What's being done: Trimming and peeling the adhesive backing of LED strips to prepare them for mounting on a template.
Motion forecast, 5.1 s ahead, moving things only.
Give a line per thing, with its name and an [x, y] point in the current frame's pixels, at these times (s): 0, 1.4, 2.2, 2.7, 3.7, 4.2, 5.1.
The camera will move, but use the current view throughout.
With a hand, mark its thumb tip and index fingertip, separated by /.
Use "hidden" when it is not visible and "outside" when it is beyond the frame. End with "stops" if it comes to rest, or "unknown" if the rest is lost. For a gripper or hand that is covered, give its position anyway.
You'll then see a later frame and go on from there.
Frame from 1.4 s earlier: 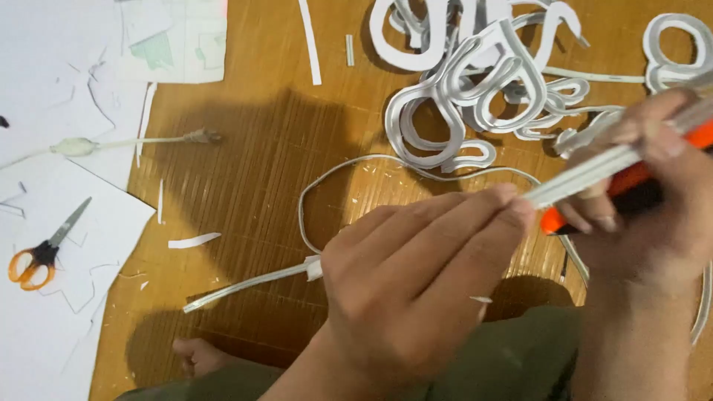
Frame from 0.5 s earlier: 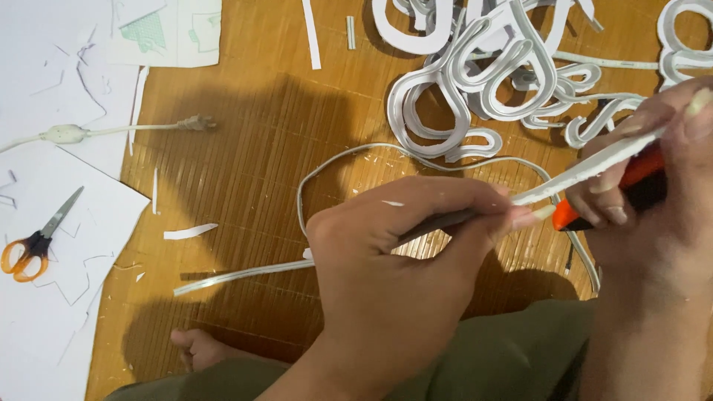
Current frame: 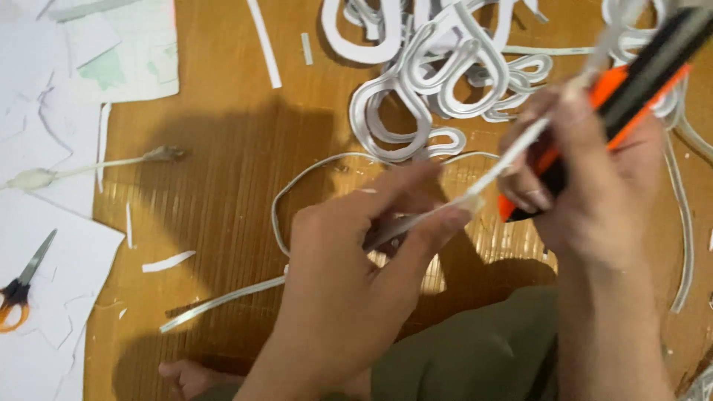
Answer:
orange and black utility knife: [624, 100] [626, 105] [574, 124] [573, 124] [560, 121] [567, 122] [532, 124]
long white LED strip: [490, 178] [504, 198] [477, 183] [483, 170] [469, 186] [471, 176] [466, 185]
left hand: [452, 223]/[440, 179] [482, 233]/[465, 214] [449, 211]/[448, 203] [444, 198]/[437, 171] [449, 219]/[451, 220] [445, 195]/[446, 185] [442, 209]/[443, 206]
right hand: [566, 104]/[533, 115] [561, 116]/[543, 122] [497, 150]/[503, 141] [515, 127]/[521, 117] [486, 136]/[500, 148] [505, 129]/[512, 126] [472, 155]/[489, 157]

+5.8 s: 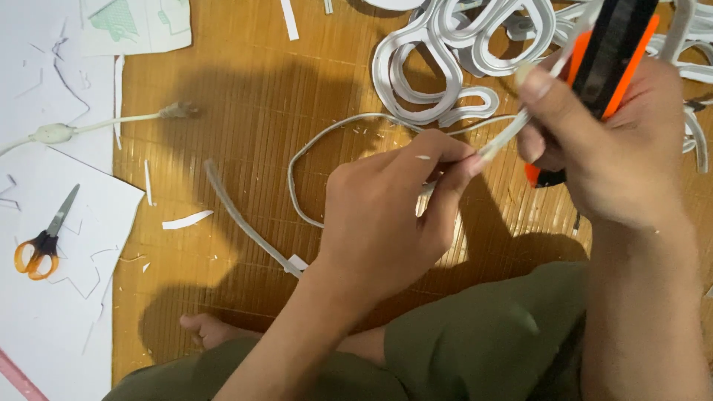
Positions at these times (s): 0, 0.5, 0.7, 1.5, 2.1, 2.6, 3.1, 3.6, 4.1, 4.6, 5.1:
orange and black utility knife: [604, 69] [609, 68] [609, 73] [616, 70] [607, 73] [612, 70] [642, 107] [567, 59] [510, 161] [479, 172] [454, 175]
long white LED strip: [499, 140] [509, 147] [516, 156] [516, 144] [514, 150] [514, 145] [501, 162] [447, 148] [408, 126] [407, 123] [399, 120]
left hand: [469, 163]/[460, 159] [476, 175]/[482, 164] [488, 186]/[486, 183] [484, 174]/[487, 160] [488, 181]/[485, 178] [486, 172]/[485, 177] [458, 152]/[447, 157] [403, 161]/[396, 170] [388, 146]/[392, 132] [386, 146]/[392, 131] [374, 151]/[387, 119]
right hand: [533, 78]/[546, 102] [549, 75]/[550, 78] [544, 89]/[550, 93] [549, 73]/[553, 79] [538, 86]/[548, 100] [541, 79]/[551, 89] [681, 25]/[661, 77] [572, 65]/[541, 111] [520, 139]/[487, 178] [476, 151]/[461, 196] [450, 165]/[449, 214]

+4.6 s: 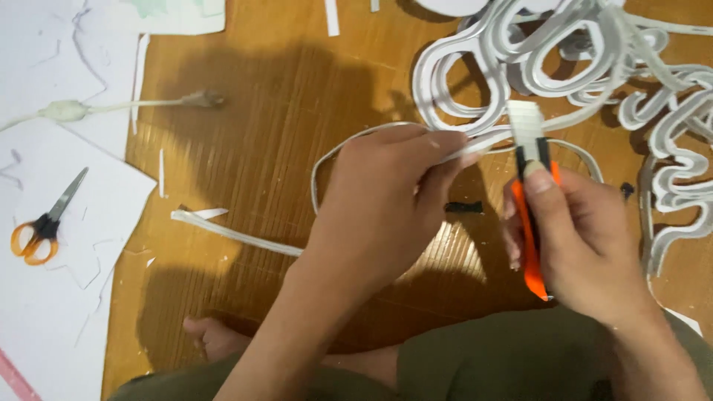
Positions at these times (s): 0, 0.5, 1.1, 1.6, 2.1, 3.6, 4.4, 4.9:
orange and black utility knife: [534, 195] [512, 197] [513, 200] [503, 205] [507, 192] [474, 189] [506, 116] [537, 108]
long white LED strip: [485, 141] [468, 136] [480, 155] [466, 151] [460, 135] [441, 146] [460, 145] [454, 139]
left hand: [459, 164]/[465, 148] [436, 165]/[457, 134] [449, 180]/[468, 146] [442, 171]/[456, 146] [439, 163]/[446, 147] [424, 176]/[431, 169] [451, 171]/[449, 190] [436, 172]/[446, 171]
right hand: [534, 174]/[510, 217] [509, 186]/[501, 236] [513, 179]/[490, 221] [502, 183]/[489, 230] [502, 190]/[498, 164] [474, 194]/[480, 150] [499, 114]/[501, 97] [526, 109]/[540, 80]

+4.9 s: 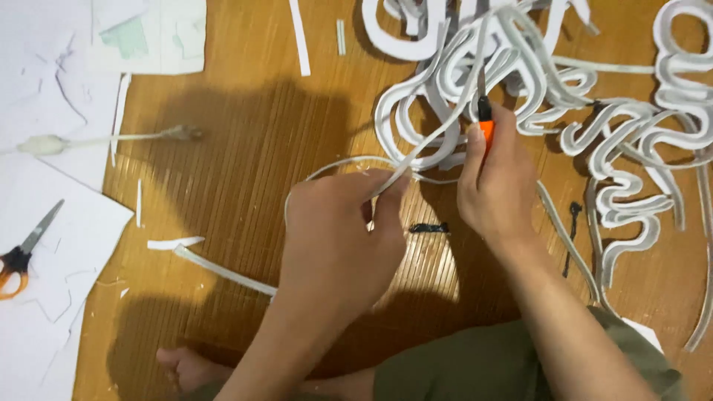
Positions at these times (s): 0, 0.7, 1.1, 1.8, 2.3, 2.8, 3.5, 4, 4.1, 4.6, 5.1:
orange and black utility knife: [486, 131] [598, 162] [545, 185] [494, 227] [470, 225] [463, 225] [451, 229] [452, 220] [454, 218] [465, 201] [455, 225]
long white LED strip: [407, 163] [512, 267] [499, 236] [444, 199] [424, 198] [434, 202] [431, 198] [432, 196] [430, 195] [445, 204] [426, 202]
left hand: [392, 193]/[402, 191] [447, 309]/[425, 305] [489, 223]/[515, 261] [433, 176]/[450, 228] [417, 172]/[426, 209] [423, 178]/[441, 220] [416, 180]/[436, 217] [418, 182]/[440, 218] [418, 186]/[435, 229] [430, 196]/[450, 236] [412, 178]/[427, 223]
right hand: [475, 132]/[486, 107] [573, 166]/[579, 186] [530, 160]/[528, 175] [485, 231]/[487, 243] [471, 230]/[468, 207] [463, 228]/[457, 230] [457, 235]/[443, 227] [458, 230]/[449, 232] [457, 225]/[451, 234] [472, 207]/[458, 207] [461, 229]/[452, 230]

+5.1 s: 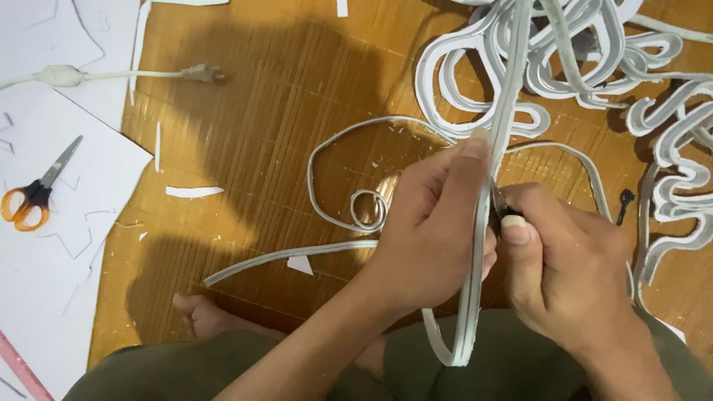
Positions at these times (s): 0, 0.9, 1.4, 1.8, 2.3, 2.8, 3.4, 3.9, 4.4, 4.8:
orange and black utility knife: [507, 209] [531, 177] [517, 198] [516, 189] [554, 179] [608, 209] [561, 185] [558, 206] [550, 197] [546, 197]
long white LED strip: [489, 178] [516, 186] [503, 184] [508, 184] [552, 192] [565, 201] [554, 197] [537, 201] [546, 203] [540, 206]
left hand: [477, 150]/[486, 202] [505, 190]/[504, 238] [491, 162]/[494, 220] [503, 165]/[511, 210] [542, 208]/[567, 231] [550, 184]/[550, 260] [546, 180]/[557, 235] [530, 171]/[548, 217] [535, 176]/[539, 235] [534, 172]/[542, 227]
right hand: [515, 215]/[501, 214] [545, 185]/[529, 189] [531, 200]/[514, 203] [526, 194]/[510, 209] [561, 191]/[548, 195] [627, 207]/[569, 204] [563, 193]/[552, 189] [539, 203]/[539, 207] [545, 199]/[539, 211] [542, 201]/[539, 218]

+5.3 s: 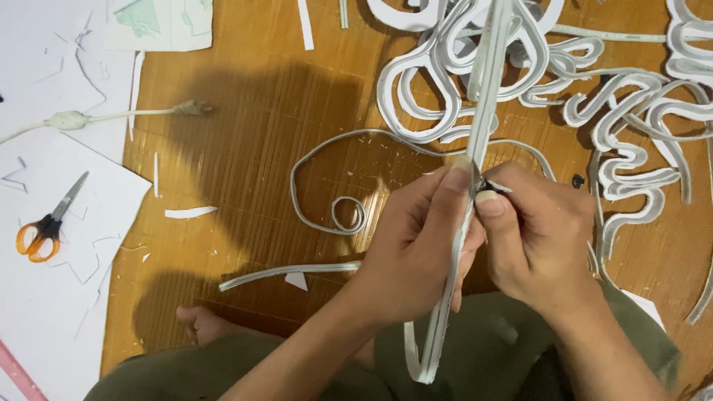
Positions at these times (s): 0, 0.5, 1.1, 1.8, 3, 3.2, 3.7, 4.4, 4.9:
orange and black utility knife: [485, 187] [485, 190] [554, 177] [579, 178] [475, 212] [471, 213] [462, 217] [465, 211] [469, 212]
long white LED strip: [469, 198] [473, 195] [506, 211] [525, 205] [448, 196] [446, 196] [436, 196] [444, 197] [446, 195]
left hand: [459, 175]/[473, 219] [464, 184]/[486, 224] [491, 219]/[503, 262] [502, 215]/[536, 245] [440, 170]/[451, 211] [438, 172]/[458, 209] [425, 174]/[454, 204] [432, 180]/[452, 220] [434, 186]/[450, 235]
right hand: [483, 192]/[482, 209] [480, 193]/[478, 207] [595, 154]/[533, 162] [561, 158]/[531, 158] [470, 213]/[475, 245] [464, 209]/[473, 256] [457, 215]/[464, 263] [460, 212]/[466, 255] [464, 216]/[464, 251]

